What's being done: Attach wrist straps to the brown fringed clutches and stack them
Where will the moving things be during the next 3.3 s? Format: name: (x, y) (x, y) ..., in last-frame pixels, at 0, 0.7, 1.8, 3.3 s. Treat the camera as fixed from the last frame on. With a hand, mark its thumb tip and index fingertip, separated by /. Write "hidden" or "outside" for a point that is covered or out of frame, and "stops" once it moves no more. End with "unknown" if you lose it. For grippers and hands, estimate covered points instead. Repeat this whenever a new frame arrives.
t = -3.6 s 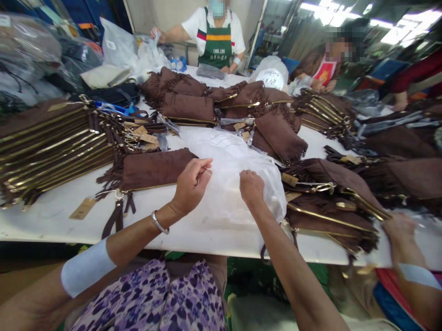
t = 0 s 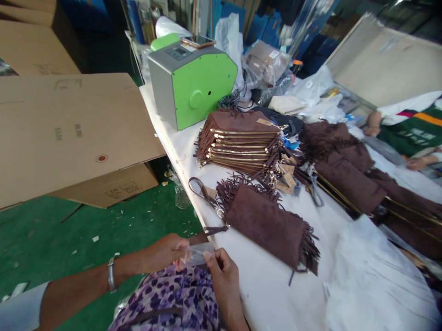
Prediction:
brown fringed clutch: (266, 226) (267, 227) (267, 226) (254, 230)
small clear plastic sleeve: (198, 254) (191, 243) (202, 238) (208, 242)
left hand: (194, 250)/(185, 263) (195, 241)/(188, 246) (205, 236)/(200, 243) (224, 232)/(217, 245)
right hand: (209, 253)/(212, 267) (216, 235)/(211, 225) (215, 239)/(212, 229) (224, 240)/(219, 243)

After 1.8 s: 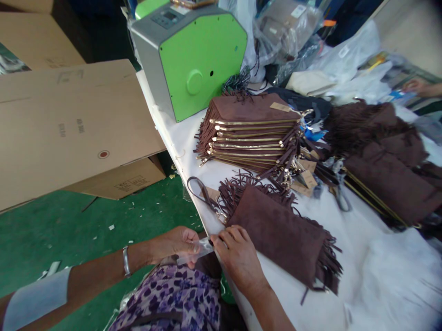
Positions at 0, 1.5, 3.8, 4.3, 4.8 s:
brown fringed clutch: (278, 234) (265, 236) hidden hidden (267, 236)
small clear plastic sleeve: (199, 249) (205, 254) hidden hidden (208, 249)
left hand: (202, 250)/(197, 254) (224, 246)/(216, 258) unknown
right hand: (215, 249)/(211, 238) (225, 252)/(219, 254) unknown

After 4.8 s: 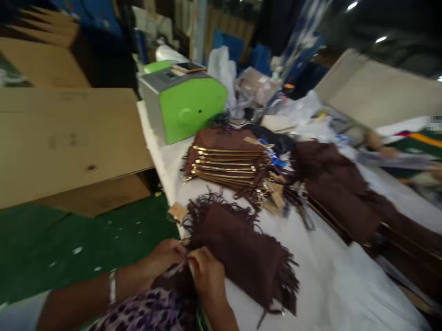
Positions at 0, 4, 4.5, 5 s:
right hand: (190, 262)/(184, 264) outside outside (220, 327)/(216, 319)

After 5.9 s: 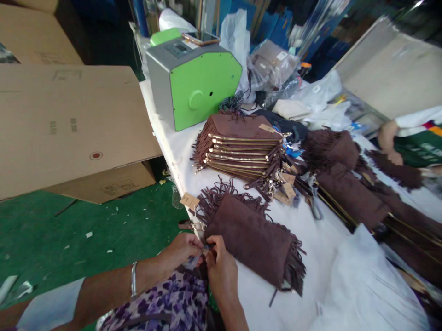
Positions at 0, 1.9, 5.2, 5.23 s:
small clear plastic sleeve: (198, 257) (202, 266) (188, 261) (189, 262)
right hand: (212, 253)/(207, 245) (209, 257)/(207, 264) (199, 252)/(198, 251) (202, 253)/(199, 250)

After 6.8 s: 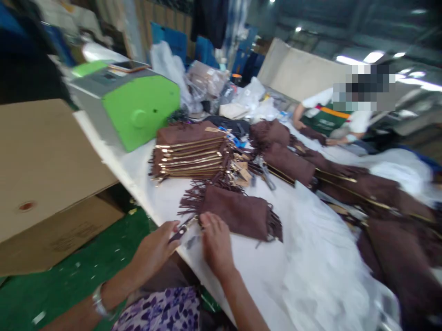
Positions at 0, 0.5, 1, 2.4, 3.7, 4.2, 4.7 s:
large white plastic bag: (331, 267) (331, 267) (331, 267) (385, 291) (390, 290) (369, 282) (306, 230)
small clear plastic sleeve: (182, 231) (201, 216) stops
long clear plastic sleeve: hidden hidden hidden (321, 282) (323, 289) (320, 300) (282, 310)

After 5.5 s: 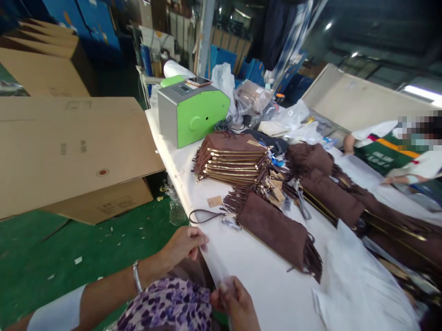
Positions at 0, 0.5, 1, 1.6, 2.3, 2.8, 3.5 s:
long clear plastic sleeve: (215, 265) (180, 253) (187, 230) (181, 226) (186, 217) (187, 213) (188, 214)
left hand: (209, 237)/(205, 245) (165, 231)/(165, 224) (184, 236)/(181, 240) (179, 226)/(178, 237) (185, 217)/(182, 221) (183, 214)/(181, 218) (182, 215)/(183, 219)
right hand: (222, 283)/(220, 292) (206, 252)/(207, 266) (196, 224)/(194, 230) (200, 219)/(197, 203) (207, 210)/(201, 206) (209, 211)/(203, 211) (207, 214)/(203, 214)

